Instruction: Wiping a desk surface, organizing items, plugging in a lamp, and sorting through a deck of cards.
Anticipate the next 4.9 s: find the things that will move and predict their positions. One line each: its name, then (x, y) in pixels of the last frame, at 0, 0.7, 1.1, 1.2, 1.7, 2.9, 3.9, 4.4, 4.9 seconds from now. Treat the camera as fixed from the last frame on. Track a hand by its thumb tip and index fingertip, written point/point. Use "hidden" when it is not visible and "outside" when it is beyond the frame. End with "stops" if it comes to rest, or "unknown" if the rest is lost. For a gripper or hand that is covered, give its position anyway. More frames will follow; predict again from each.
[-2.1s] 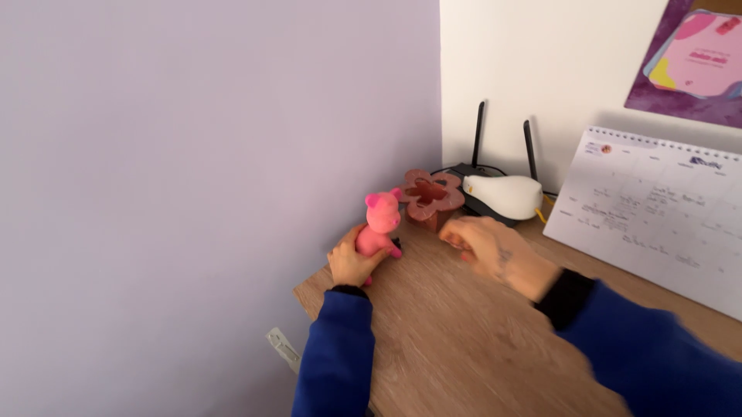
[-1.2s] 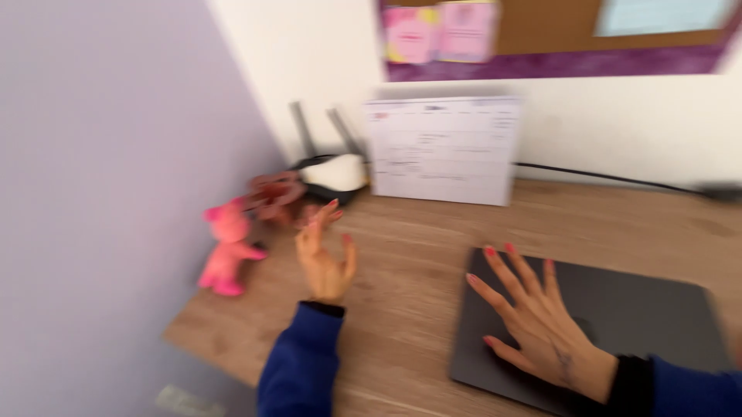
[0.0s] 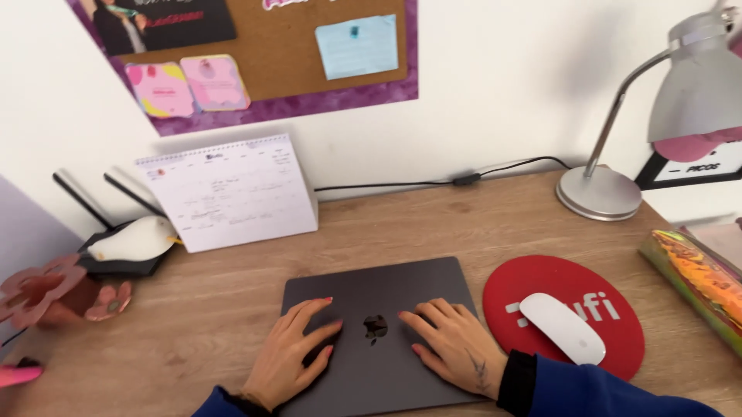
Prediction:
dark gray laptop: (374, 331) (331, 338) stops
lavender and pink card stack: (215, 83) (215, 83) (215, 83) (215, 83) (202, 78) (182, 138) (148, 169) (93, 172) (226, 237)
multicolored card deck: (160, 90) (160, 90) (160, 90) (160, 90) (160, 90) (160, 90) (157, 95) (175, 106) (363, 257)
left hand: (330, 343)/(341, 319) (328, 329)/(340, 297) (244, 182)/(250, 160) (225, 153)/(221, 132) (187, 119)/(196, 112) (193, 123)/(191, 115) (151, 146)/(149, 146) (96, 154)/(100, 144) (247, 213)/(248, 207)
right hand: (413, 343)/(402, 317) (415, 303)/(391, 290) (306, 181)/(298, 166) (292, 148)/(285, 134) (217, 81)/(215, 53) (183, 137)/(180, 119) (163, 92)/(162, 73) (160, 97)/(161, 84) (351, 248)/(351, 233)

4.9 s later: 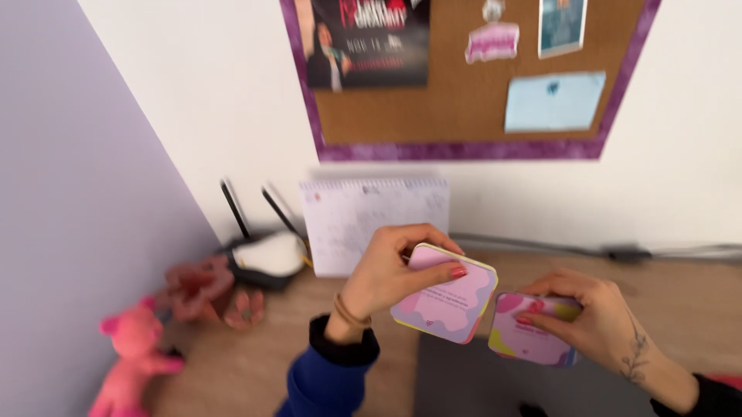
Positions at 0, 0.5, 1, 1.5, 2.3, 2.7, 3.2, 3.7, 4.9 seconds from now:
lavender and pink card stack: (446, 293) outside outside outside outside outside outside outside outside
multicolored card deck: (534, 329) outside outside outside outside outside outside outside outside
left hand: (462, 269)/(458, 261) (520, 400)/(512, 388) outside/(516, 403) (517, 411)/(509, 402) (528, 399)/(523, 384) outside outside outside outside
right hand: (523, 315)/(522, 299) outside/(561, 410) outside/(565, 413) outside/(545, 411) outside/(577, 414) outside outside outside outside

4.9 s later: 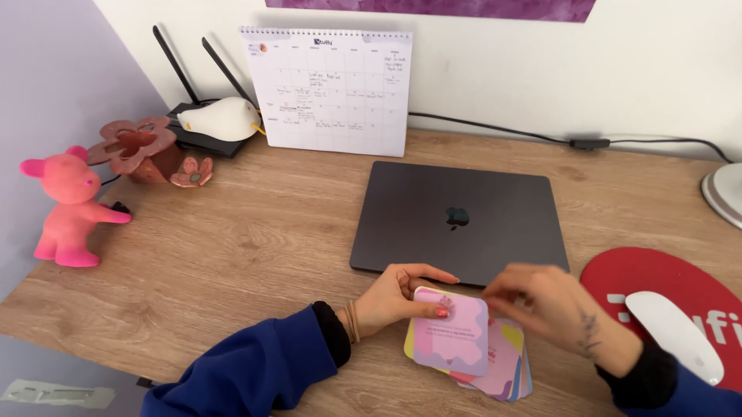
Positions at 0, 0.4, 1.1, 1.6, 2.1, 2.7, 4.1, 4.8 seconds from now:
lavender and pink card stack: (449, 331) (475, 349) (492, 349) (520, 361) (509, 363) (501, 354) (447, 314) (441, 346)
multicolored card deck: (502, 363) (502, 363) (502, 363) (502, 363) (502, 363) (502, 363) (483, 352) (494, 295)
left hand: (447, 313)/(456, 285) (455, 312)/(463, 296) (455, 302)/(463, 290) (464, 307)/(480, 267) (437, 291)/(488, 339) (457, 322)/(472, 284) (425, 308)/(427, 278) (450, 304)/(451, 257)
right hand: (487, 303)/(487, 303) (459, 316)/(452, 306) (460, 305)/(459, 296) (472, 302)/(458, 291) (463, 335)/(463, 301) (471, 307)/(465, 300) (479, 322)/(482, 317) (500, 278)/(502, 275)

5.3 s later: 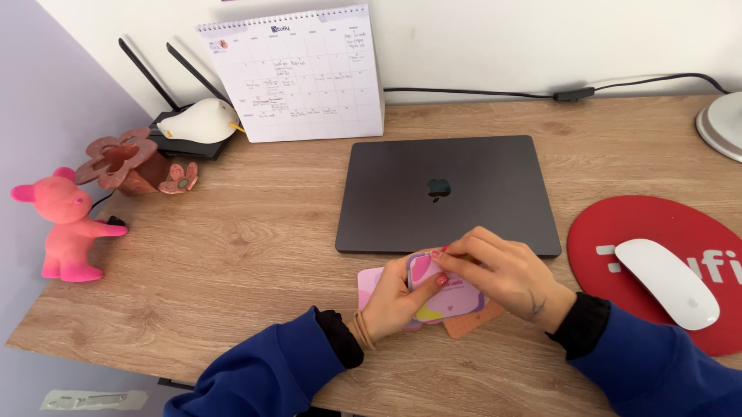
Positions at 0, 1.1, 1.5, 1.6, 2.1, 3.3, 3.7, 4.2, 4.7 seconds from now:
multicolored card deck: (445, 287) (420, 324) (412, 345) (415, 340) (432, 334) (414, 252) (410, 229) (418, 205) (407, 231)
left hand: (448, 281)/(455, 262) (430, 290)/(425, 281) (423, 314)/(423, 307) (427, 309)/(424, 308) (427, 292)/(413, 301) (394, 235)/(401, 230) (412, 248)/(411, 229) (406, 214)/(409, 177) (399, 247)/(434, 233)
right hand: (453, 270)/(445, 263) (443, 296)/(431, 287) (449, 315)/(429, 306) (445, 300)/(427, 296) (434, 296)/(451, 295) (444, 270)/(446, 249) (434, 247)/(435, 229) (440, 222)/(452, 171) (425, 249)/(418, 197)

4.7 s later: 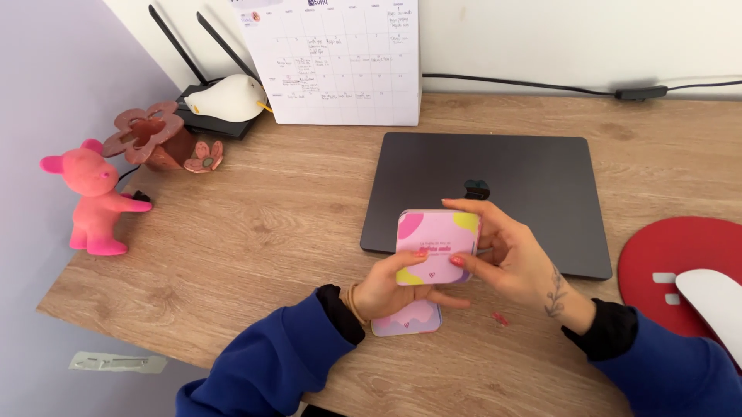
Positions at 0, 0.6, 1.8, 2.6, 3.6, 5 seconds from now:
multicolored card deck: (436, 246) (428, 244) (404, 240) (387, 240) (409, 245) (406, 239)
pink card with yellow corners: (436, 247) (428, 245) (422, 233) (428, 233) (449, 221) (449, 221)
peach card: hidden hidden (386, 246) (387, 244) (410, 247) (409, 244)
left hand: (422, 252)/(460, 239) (436, 251)/(440, 225) (375, 205)/(426, 208) (351, 202)/(415, 196) (358, 212)/(438, 212) (365, 212)/(434, 211)
right hand: (451, 259)/(448, 202) (452, 264)/(467, 205) (460, 248)/(469, 219) (465, 244)/(477, 211) (422, 285)/(418, 205) (421, 275)/(424, 203)

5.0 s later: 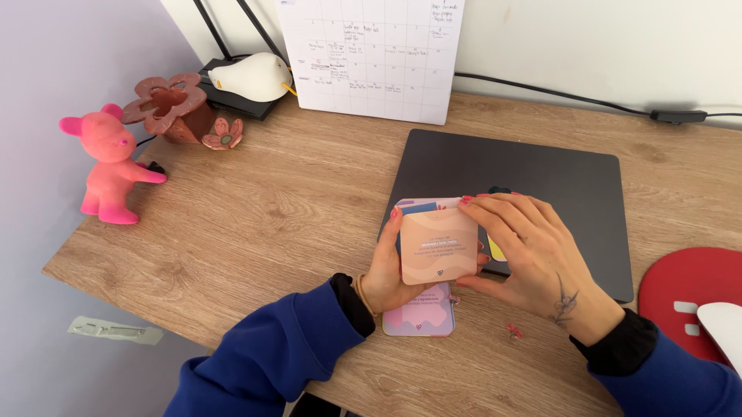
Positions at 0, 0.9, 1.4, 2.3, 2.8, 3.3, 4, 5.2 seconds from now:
multicolored card deck: (437, 240) (428, 231) (438, 250) (430, 241) (430, 239) (426, 233) (381, 213) (397, 211)
peach card: (439, 246) (434, 246) (449, 287) (437, 194) stops
blue floral card: (417, 210) (414, 209) (437, 257) (430, 243) (430, 241) (428, 241) (448, 223) (504, 166)
left hand: (397, 208)/(467, 214) (407, 213)/(461, 213) (433, 338)/(461, 219) (369, 204)/(473, 219) (375, 201)/(469, 209) (368, 201)/(455, 193) (350, 199)/(396, 168) (328, 196)/(427, 169)
right hand: (451, 279)/(463, 205) (452, 271)/(458, 210) (469, 274)/(474, 295) (482, 202)/(478, 195) (436, 278)/(444, 197) (443, 269)/(448, 203) (481, 217)/(477, 187) (530, 160)/(548, 158)

